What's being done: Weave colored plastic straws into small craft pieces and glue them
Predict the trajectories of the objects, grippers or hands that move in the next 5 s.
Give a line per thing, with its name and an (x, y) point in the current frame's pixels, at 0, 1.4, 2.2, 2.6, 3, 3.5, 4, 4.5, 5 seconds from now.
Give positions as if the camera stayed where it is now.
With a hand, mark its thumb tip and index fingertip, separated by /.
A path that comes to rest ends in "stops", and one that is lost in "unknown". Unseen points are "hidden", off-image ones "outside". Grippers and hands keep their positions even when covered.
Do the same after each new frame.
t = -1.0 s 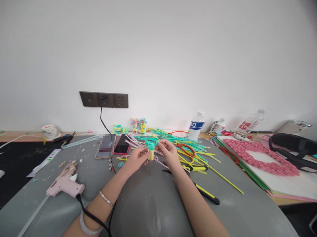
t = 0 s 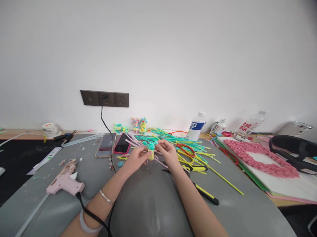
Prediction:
yellow and teal craft piece: (151, 151) (152, 174) stops
curled teal pipe cleaner: (156, 143) hidden (124, 130) (123, 130) (125, 131) (146, 157) (141, 169) stops
long yellow pipe cleaner: hidden (150, 148) (140, 153) (141, 153) (149, 141) (170, 127) (154, 136) (149, 148) (149, 147)
left hand: (153, 152)/(154, 153) (148, 151)/(146, 152) (124, 132)/(122, 132) (122, 133)/(120, 133) (124, 133)/(122, 133) (142, 155)/(143, 156) (144, 148)/(141, 144) (146, 151)/(147, 152) (140, 150)/(142, 155)
right hand: (156, 144)/(158, 145) (153, 146)/(156, 152) (141, 159)/(142, 160) (145, 158)/(145, 161) (161, 144)/(161, 143) (180, 135)/(180, 136) (165, 140)/(166, 140) (156, 147)/(155, 147) (159, 149)/(158, 146)

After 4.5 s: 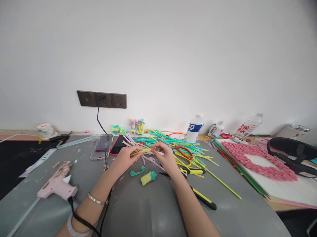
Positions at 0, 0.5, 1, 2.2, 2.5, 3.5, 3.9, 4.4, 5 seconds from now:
long yellow pipe cleaner: (145, 151) (146, 149) (141, 143) (135, 131) (135, 124) (142, 134) (144, 140) (149, 146) (149, 146)
black and yellow wire cutters: (188, 180) (188, 180) (188, 180) (188, 180) (188, 180) (188, 180) (188, 180) (187, 185) (232, 194)
left hand: (142, 153)/(144, 154) (136, 152)/(138, 158) (133, 150)/(132, 154) (122, 138)/(124, 141) (124, 139)/(125, 143) (131, 144)/(129, 150) (134, 148)/(134, 147) (142, 152)/(142, 152) (140, 151)/(141, 151)
right hand: (153, 149)/(152, 149) (157, 151)/(155, 148) (158, 146)/(157, 144) (158, 152)/(154, 150) (165, 149)/(161, 145) (166, 147)/(166, 137) (190, 159)/(188, 155) (191, 194)/(192, 194) (222, 201)/(212, 192)

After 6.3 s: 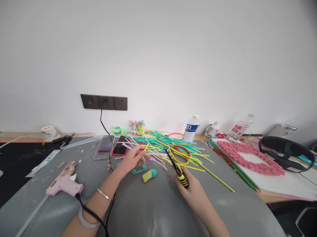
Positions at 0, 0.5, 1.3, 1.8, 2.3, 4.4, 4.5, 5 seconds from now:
long yellow pipe cleaner: (147, 144) (143, 146) stops
black and yellow wire cutters: (179, 173) (169, 171) (165, 170) (166, 173) (166, 174) (172, 170) (169, 172) (166, 174)
left hand: (147, 150)/(147, 151) (150, 153)/(148, 156) (151, 156)/(150, 161) (152, 158)/(150, 162) (151, 158)/(149, 164) (149, 153)/(146, 156) stops
right hand: (174, 175)/(174, 173) (172, 179)/(174, 173) (168, 178)/(167, 170) (166, 178)/(166, 176) (166, 180)/(166, 177) (167, 173)/(168, 171) (165, 177)/(165, 172) (164, 180)/(163, 175)

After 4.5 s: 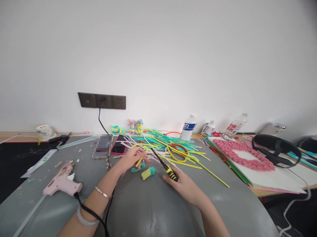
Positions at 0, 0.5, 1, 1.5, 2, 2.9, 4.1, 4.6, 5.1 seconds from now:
black and yellow wire cutters: (167, 169) (165, 172) (167, 170) (166, 171) (166, 172) (161, 172) (165, 178) (182, 163) (177, 160)
short yellow pipe cleaner piece: hidden hidden hidden hidden hidden (136, 153) (140, 160) (141, 152) (143, 152)
left hand: (147, 152)/(143, 156) (149, 153)/(143, 154) (149, 155)/(146, 157) (150, 156)/(149, 160) (150, 155)/(146, 165) (137, 153)/(141, 154) (144, 166)/(146, 165) (145, 154)/(145, 156) (146, 153)/(148, 155)
right hand: (163, 175)/(164, 170) (162, 178)/(162, 173) (163, 175)/(163, 171) (163, 176)/(163, 173) (163, 177)/(164, 177) (161, 180)/(164, 181) (167, 187)/(165, 184) (181, 169)/(187, 167) (173, 163)/(179, 156)

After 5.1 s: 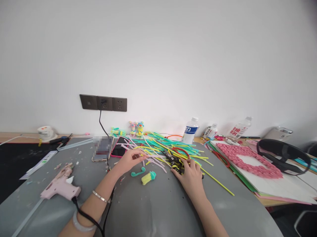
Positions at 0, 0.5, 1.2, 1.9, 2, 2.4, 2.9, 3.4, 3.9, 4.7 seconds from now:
left hand: (147, 157)/(148, 158) (146, 156)/(147, 160) (145, 155)/(145, 158) (144, 153)/(143, 155) (143, 152)/(143, 154) (141, 152)/(143, 153) (139, 152)/(141, 156) (139, 152)/(141, 154) (139, 153)/(139, 158) (146, 155)/(145, 159)
right hand: (174, 167)/(180, 160) (157, 154)/(152, 153) (146, 150)/(146, 153) (146, 152)/(146, 155) (146, 152)/(146, 155) (145, 153)/(147, 156) (145, 154)/(147, 156) (147, 154)/(148, 156) (146, 154)/(147, 157) (149, 152)/(149, 156)

